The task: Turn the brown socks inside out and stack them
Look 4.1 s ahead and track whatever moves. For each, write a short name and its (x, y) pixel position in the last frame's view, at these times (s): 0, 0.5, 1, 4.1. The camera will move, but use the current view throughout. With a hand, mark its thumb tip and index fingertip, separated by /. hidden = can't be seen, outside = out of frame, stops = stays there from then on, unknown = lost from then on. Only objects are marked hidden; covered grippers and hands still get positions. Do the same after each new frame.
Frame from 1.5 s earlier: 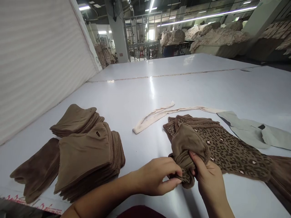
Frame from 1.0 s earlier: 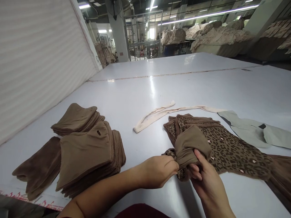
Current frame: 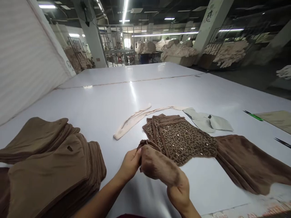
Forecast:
brown sock with leopard-print side: (157, 163) (147, 157) (147, 167) (151, 176)
left hand: (145, 148)/(143, 162) (140, 151)/(137, 161) (141, 157)/(141, 157) (145, 166)/(145, 169)
right hand: (162, 172)/(160, 172) (152, 164)/(152, 159) (154, 170)/(150, 169) (162, 169)/(158, 165)

